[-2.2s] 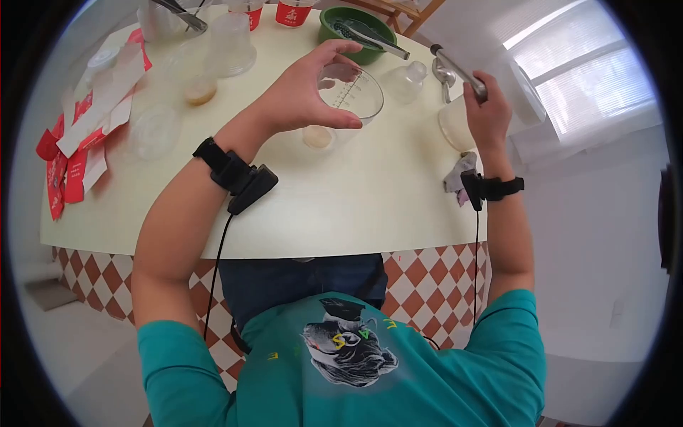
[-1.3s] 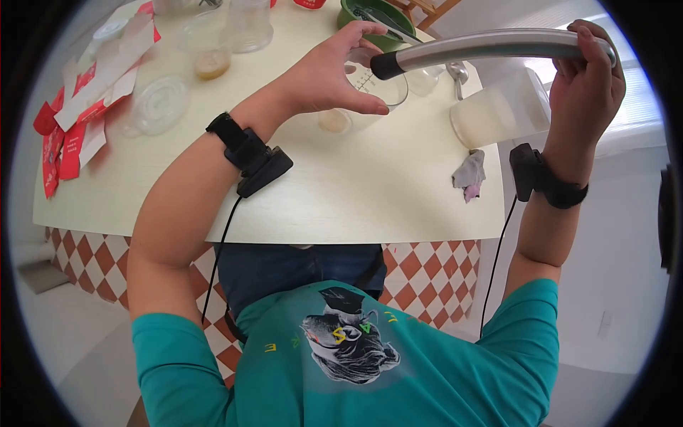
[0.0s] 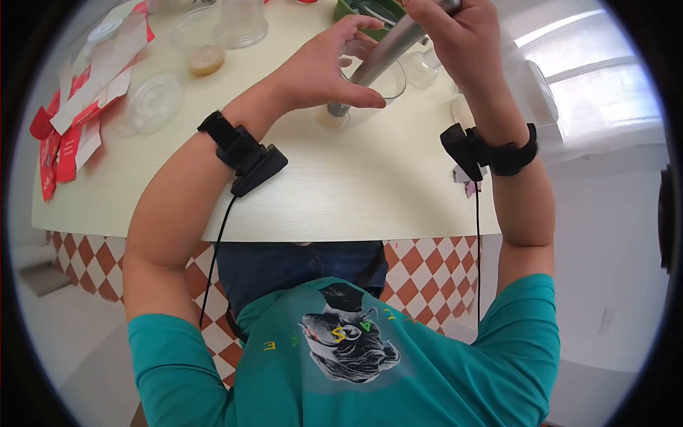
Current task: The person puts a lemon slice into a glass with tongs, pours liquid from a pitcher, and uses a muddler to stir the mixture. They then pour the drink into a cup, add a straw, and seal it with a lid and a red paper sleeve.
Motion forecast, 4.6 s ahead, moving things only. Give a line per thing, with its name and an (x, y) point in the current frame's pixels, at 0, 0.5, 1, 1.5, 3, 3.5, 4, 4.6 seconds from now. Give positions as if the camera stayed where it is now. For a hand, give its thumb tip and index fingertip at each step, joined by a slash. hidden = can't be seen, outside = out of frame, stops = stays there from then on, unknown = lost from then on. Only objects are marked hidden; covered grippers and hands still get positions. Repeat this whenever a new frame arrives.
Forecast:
steel muddler with black tip: (388, 50) hidden (561, 85) (478, 67) (444, 61) stops
metal tongs: (378, 15) (378, 15) (378, 15) (378, 15) (380, 15) (387, 7) (386, 2) (403, 6)
right hand: outside/(420, 10) (486, 22)/(479, 14) (537, 83)/(539, 82) (462, 84)/(467, 82) (384, 25)/(397, 22) (409, 12)/(406, 8) (403, 4)/(400, 5) (421, 17)/(421, 13)

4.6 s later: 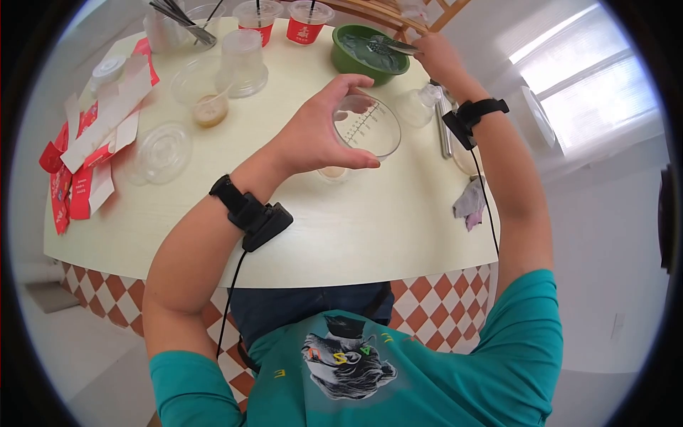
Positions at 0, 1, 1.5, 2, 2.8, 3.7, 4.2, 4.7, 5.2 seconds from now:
clear graduated shaker cup: (355, 139) (355, 140) (356, 140) (355, 139) (357, 140) (355, 140) (355, 137) (357, 136) (394, 145)
metal tongs: (399, 47) (402, 43) (376, 42) (411, 50) (433, 79) (376, 56) (389, 61) stops
left hand: (371, 164)/(372, 84) (370, 165)/(369, 94) (371, 165)/(372, 96) (368, 161)/(369, 95) (369, 160)/(369, 95) (368, 163)/(369, 94) (369, 167)/(364, 87) (360, 171)/(361, 95) (404, 170)/(404, 107)
right hand: (418, 54)/(417, 49) (418, 53)/(415, 43) (391, 51)/(390, 44) (432, 64)/(429, 54) (457, 94)/(444, 74) (385, 63)/(394, 58) (503, 102)/(509, 91) (554, 139)/(545, 133) (548, 127)/(538, 118)

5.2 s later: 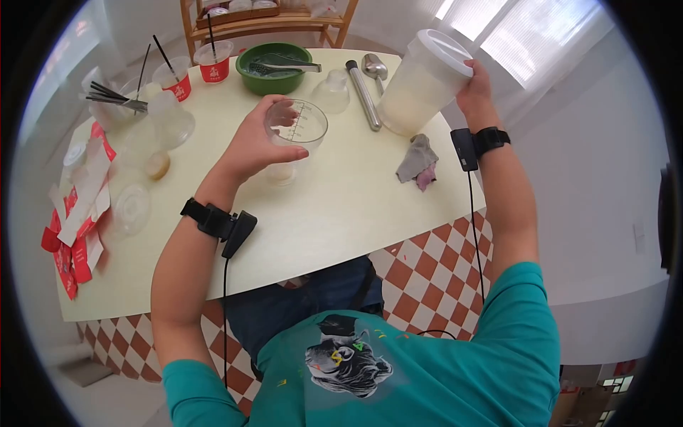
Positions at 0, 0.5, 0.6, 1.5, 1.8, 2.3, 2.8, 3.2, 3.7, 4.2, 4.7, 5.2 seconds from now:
clear graduated shaker cup: (291, 137) (336, 124) (334, 128) (315, 154) (314, 155) (335, 136) (344, 128) (283, 137) (253, 143) stops
plastic pitcher with white lid: (425, 83) (423, 83) (418, 84) (377, 111) (376, 112) (397, 90) (414, 82) (419, 83) (420, 84) (412, 77) stops
clear domed shaker lid: (332, 91) (332, 91) (332, 91) (332, 91) (332, 91) (332, 91) (332, 91) (332, 91) (332, 91) (332, 91) (330, 86) (328, 112)
left hand: (303, 154)/(293, 101) (357, 135)/(333, 92) (355, 140)/(333, 97) (342, 165)/(324, 117) (342, 166)/(324, 117) (355, 150)/(332, 101) (360, 144)/(335, 95) (297, 153)/(274, 102) (266, 159)/(244, 110) stops
right hand: (465, 58)/(455, 54) (459, 72)/(449, 63) (452, 76)/(443, 64) (405, 101)/(400, 74) (405, 105)/(400, 70) (427, 85)/(418, 54) (454, 63)/(442, 55) (462, 57)/(452, 56) (466, 57)/(452, 53) (435, 72)/(440, 66) (320, 87)/(337, 68) (328, 102)/(345, 103)

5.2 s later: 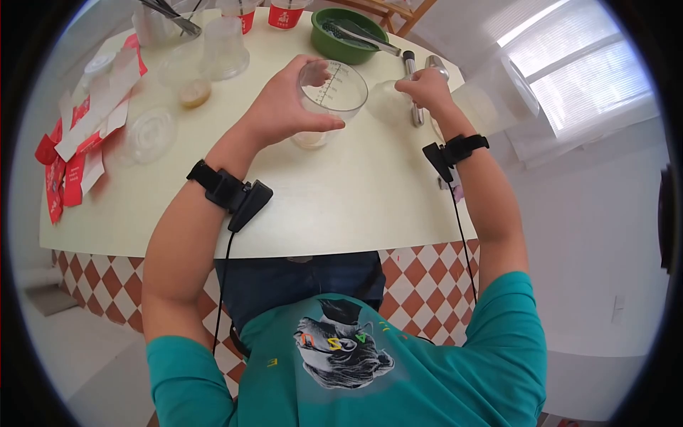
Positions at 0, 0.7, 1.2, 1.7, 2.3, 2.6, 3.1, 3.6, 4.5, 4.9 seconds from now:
clear graduated shaker cup: (326, 101) (325, 101) (324, 102) (325, 104) (326, 101) (324, 100) (329, 99) (367, 76) (323, 98) (320, 102)
clear domed shaker lid: (394, 98) (362, 64) (342, 73) (338, 75) (340, 75) (342, 75) (340, 71) (404, 37) (335, 69) (338, 71)
left hand: (338, 125)/(325, 64) (342, 125)/(323, 65) (342, 125)/(331, 69) (338, 126)/(329, 68) (336, 132)/(328, 71) (334, 135)/(328, 72) (329, 135)/(324, 65) (264, 40)/(282, 42) (330, 131)/(328, 66) (326, 133)/(326, 68)
right hand: (398, 89)/(412, 96) (378, 37)/(378, 49) (349, 50)/(361, 46) (346, 57)/(360, 47) (332, 70)/(340, 32) (335, 76)/(349, 33) (324, 122)/(360, 25) (382, 70)/(424, 10) (321, 112)/(351, 28) (327, 112)/(351, 28)

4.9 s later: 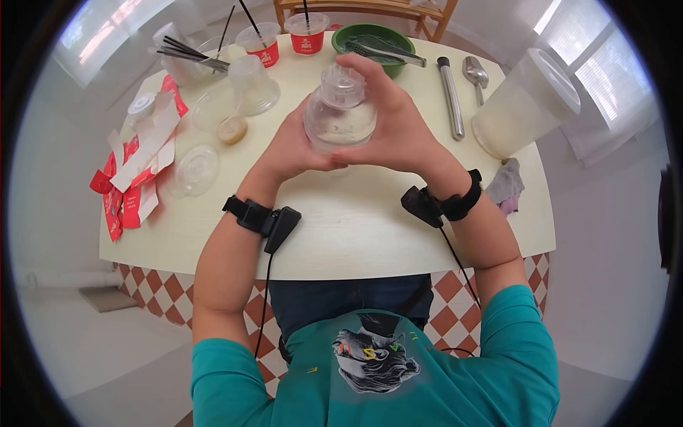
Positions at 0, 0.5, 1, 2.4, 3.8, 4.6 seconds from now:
clear graduated shaker cup: (338, 133) (338, 134) (340, 131) (341, 132) (378, 110) (378, 110)
clear domed shaker lid: (340, 106) (351, 89) (407, 89) (429, 88) stops
clear plastic cup: (252, 82) (252, 82) (252, 82) (252, 82) (254, 79) (298, 67)
left hand: (346, 164)/(341, 97) (342, 164)/(338, 98) (343, 165)/(339, 101) (345, 165)/(340, 100) (260, 66)/(236, 51) (267, 62)/(261, 49)
right hand: (338, 147)/(341, 59) (341, 141)/(365, 36) (403, 112)/(420, 59) (347, 156)/(348, 79) (377, 130)/(397, 93) (377, 129)/(397, 93)

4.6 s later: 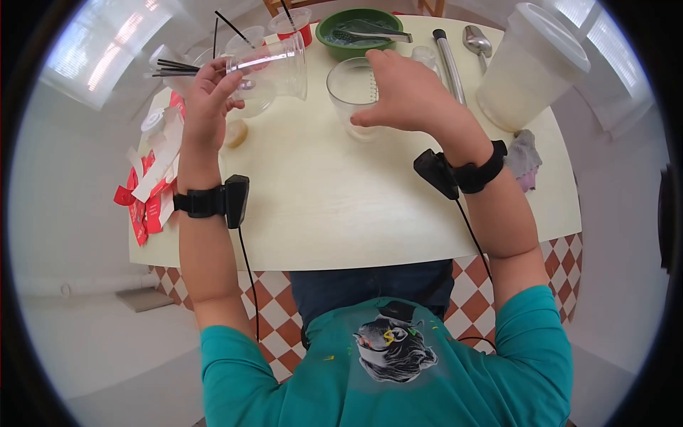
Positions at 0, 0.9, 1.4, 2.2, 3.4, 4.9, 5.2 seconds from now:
clear graduated shaker cup: (359, 96) (353, 94) (354, 89) (341, 69) (276, 67) (339, 51) (361, 67)
clear plastic cup: (269, 69) (309, 105) (288, 106) (289, 109) (284, 119) (288, 116) (290, 117)
left hand: (238, 72)/(235, 59) (313, 132)/(308, 82) (312, 119)/(290, 83) (318, 125)/(298, 86) (320, 130)/(302, 88) (316, 132)/(302, 90) (314, 136)/(305, 92)
right hand: (360, 115)/(378, 74) (353, 115)/(365, 61) (356, 113)/(364, 47) (336, 88)/(344, 23) (291, 91)/(255, 105) (327, 73)/(320, 7) (346, 82)/(388, 32)

